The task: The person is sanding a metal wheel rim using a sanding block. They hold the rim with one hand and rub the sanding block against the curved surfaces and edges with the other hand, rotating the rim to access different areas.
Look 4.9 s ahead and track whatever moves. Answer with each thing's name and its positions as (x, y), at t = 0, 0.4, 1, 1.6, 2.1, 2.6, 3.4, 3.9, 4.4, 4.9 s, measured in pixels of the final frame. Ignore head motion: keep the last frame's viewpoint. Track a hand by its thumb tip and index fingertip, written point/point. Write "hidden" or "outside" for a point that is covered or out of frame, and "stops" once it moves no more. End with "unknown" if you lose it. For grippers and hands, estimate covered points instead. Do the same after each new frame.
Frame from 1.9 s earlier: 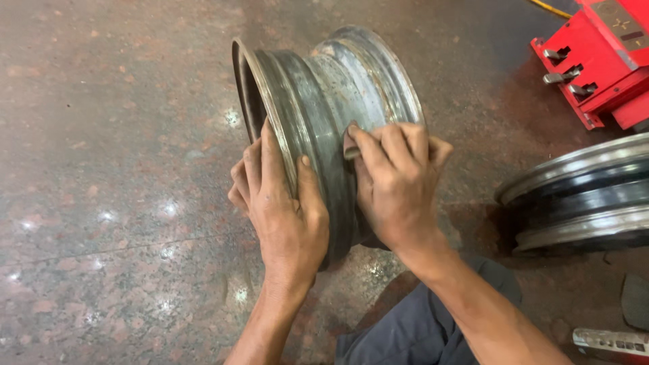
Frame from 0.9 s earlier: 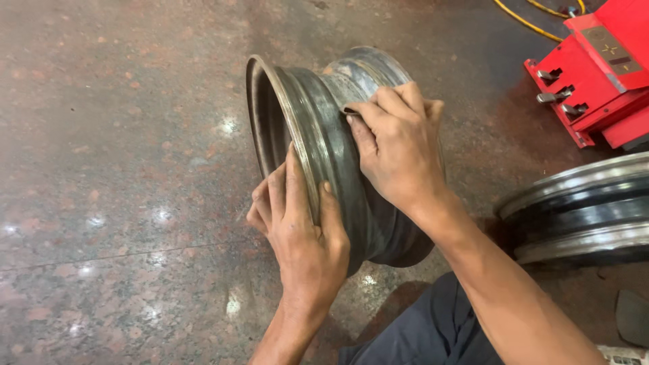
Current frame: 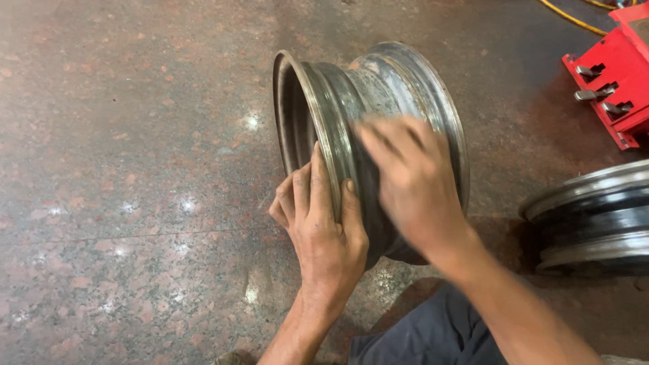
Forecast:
gray metal wheel rim: (369, 154) (370, 157) (371, 163) (375, 173) (375, 160) (373, 142) (379, 139) (375, 143) (370, 145) (372, 155)
small maroon sanding block: hidden hidden hidden (371, 179) (343, 78) (354, 83) (372, 193) (367, 145) (352, 112) (346, 89)
left hand: (346, 187)/(317, 148) (346, 186)/(317, 146) (336, 172)/(322, 137) (337, 159)/(325, 124) (329, 125)/(321, 97) (313, 64)/(299, 34) (310, 52)/(301, 27) (320, 81)/(308, 47) (319, 111)/(307, 73) (324, 128)/(317, 91)
right hand: (381, 147)/(359, 132) (387, 150)/(367, 128) (374, 189)/(349, 169) (357, 196)/(360, 165) (331, 81)/(340, 73) (333, 81)/(331, 73) (349, 176)/(355, 174) (345, 132)/(351, 131) (336, 109)/(343, 106) (329, 86)/(333, 83)

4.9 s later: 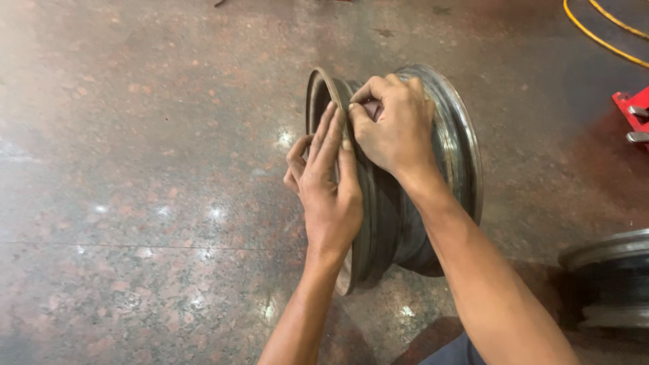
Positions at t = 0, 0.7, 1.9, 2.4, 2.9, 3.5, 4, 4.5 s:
small maroon sanding block: (371, 109) (392, 182) (392, 207) (410, 185) (382, 173) hidden hidden hidden
left hand: (348, 147)/(342, 112) (355, 189)/(345, 149) (347, 167)/(332, 124) (348, 162)/(337, 122) (349, 173)/(339, 130) (352, 182)/(341, 140) (354, 187)/(343, 147) (356, 196)/(345, 157)
right hand: (355, 107)/(359, 104) (370, 162)/(375, 165) (367, 195)/(375, 194) (385, 181)/(386, 169) (380, 181)/(371, 163) (365, 151)/(355, 132) (368, 188)/(360, 169) (372, 162)/(369, 143)

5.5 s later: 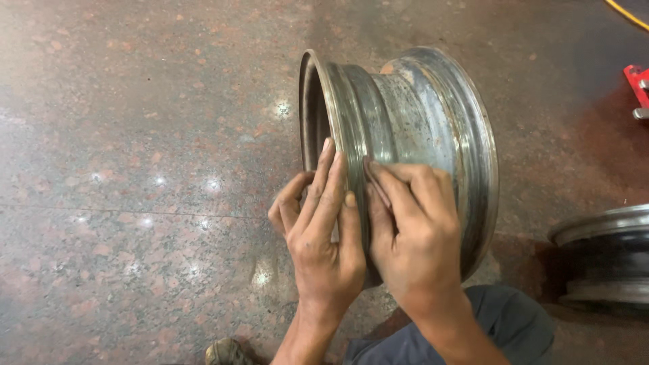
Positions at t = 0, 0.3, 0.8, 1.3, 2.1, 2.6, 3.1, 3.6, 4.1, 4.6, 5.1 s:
gray metal wheel rim: (400, 167) (400, 167) (403, 160) (400, 164) (405, 187) (398, 201) (398, 205) (408, 219) (403, 211) (399, 179) (395, 166)
small maroon sanding block: (376, 182) (376, 182) (384, 150) hidden hidden hidden hidden hidden hidden hidden hidden
left hand: (348, 196)/(339, 153) (347, 196)/(324, 151) (349, 203)/(328, 156) (352, 212)/(332, 169) (359, 259)/(345, 216) (358, 240)/(334, 189) (363, 259)/(343, 212) (373, 286)/(355, 243) (370, 276)/(352, 232) (355, 184)/(337, 139) (346, 140)/(335, 98)
right hand: (367, 176)/(370, 155) (365, 177)/(368, 157) (372, 150)/(375, 136) (366, 191)/(362, 164) (366, 149)/(366, 134) (361, 153)/(357, 138) (357, 144)/(355, 131) (374, 184)/(371, 165) (368, 164)/(368, 152) (369, 167)/(368, 145) (363, 133)/(359, 107)

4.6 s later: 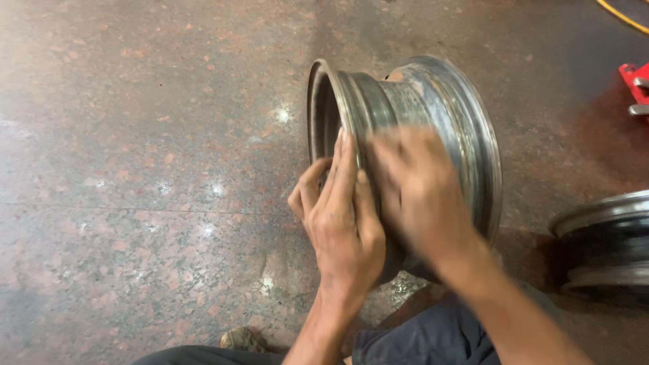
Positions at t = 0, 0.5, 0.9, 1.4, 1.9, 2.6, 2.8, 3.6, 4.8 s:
gray metal wheel rim: (404, 170) (400, 158) (393, 144) (399, 135) (396, 153) (389, 153) (381, 142) (376, 136) (374, 139)
small maroon sanding block: hidden hidden hidden hidden (418, 54) (367, 82) (384, 163) (355, 88) hidden
left hand: (361, 176)/(344, 134) (352, 135)/(341, 95) (338, 83)/(329, 48) (365, 214)/(340, 189) (375, 234)/(366, 241) (333, 130)/(311, 92) (326, 122)/(307, 86) (318, 86)/(296, 53) (316, 91)/(295, 60)
right hand: (374, 160)/(373, 139) (368, 129)/(363, 104) (359, 208)/(362, 180) (372, 19)/(374, 36) (402, 39)/(394, 56) (339, 85)/(354, 77) (352, 153)/(376, 143) (332, 85)/(342, 74) (343, 114)/(330, 78)

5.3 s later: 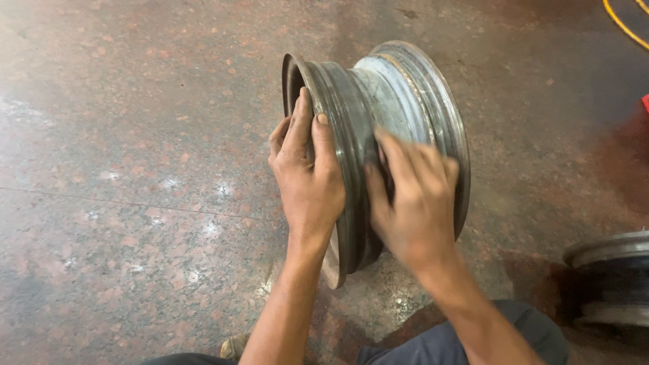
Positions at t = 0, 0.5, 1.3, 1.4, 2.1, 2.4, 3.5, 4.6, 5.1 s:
gray metal wheel rim: (377, 158) (376, 155) (372, 153) (368, 153) (364, 155) (367, 159) (366, 145) (359, 181) (361, 171)
small maroon sanding block: hidden (390, 156) (390, 147) (387, 123) hidden hidden (389, 133) (390, 112) (352, 169)
left hand: (322, 121)/(305, 88) (315, 136)/(299, 102) (318, 141)/(303, 105) (320, 146)/(304, 111) (317, 142)/(296, 105) (322, 134)/(301, 98) (317, 106)/(296, 76) (346, 243)/(343, 255) (304, 138)/(280, 109)
right hand: (368, 165)/(380, 129) (382, 160)/(386, 138) (387, 150)/(383, 129) (382, 121)/(381, 104) (381, 158)/(375, 135) (389, 167)/(384, 145) (397, 152)/(390, 132) (386, 126)/(377, 120) (349, 190)/(345, 161)

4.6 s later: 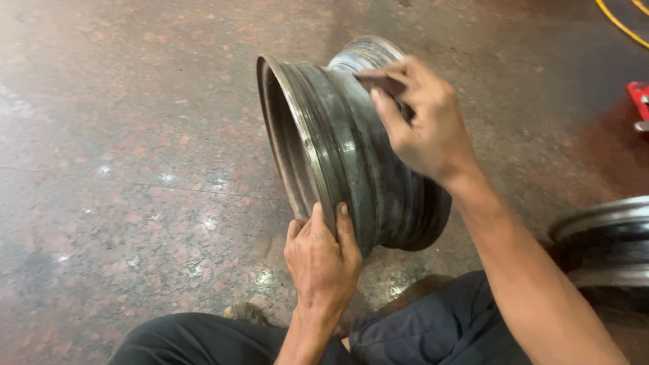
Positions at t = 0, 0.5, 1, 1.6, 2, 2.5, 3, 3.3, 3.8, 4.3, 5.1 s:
gray metal wheel rim: (355, 150) (357, 137) (353, 129) (344, 136) (337, 131) (331, 130) (327, 123) (327, 126) (323, 123) stops
small maroon sanding block: (383, 86) (349, 134) hidden hidden hidden hidden hidden hidden hidden hidden hidden
left hand: (343, 208)/(340, 220) (306, 103)/(283, 79) (317, 107)/(277, 74) (300, 99)/(273, 69) (296, 109)/(271, 72) (293, 107)/(270, 71) (289, 105)/(268, 70) (288, 109)/(269, 76) (286, 107)/(269, 74) (285, 113)/(273, 80) (284, 101)/(272, 70)
right hand: (380, 99)/(372, 94) (345, 155)/(343, 126) (349, 170)/(346, 138) (324, 135)/(322, 108) (323, 108)/(318, 85) (324, 132)/(320, 107) (319, 116)/(317, 98) (318, 124)/(315, 101) (317, 128)/(310, 104) (305, 82)/(300, 65) (320, 99)/(317, 76)

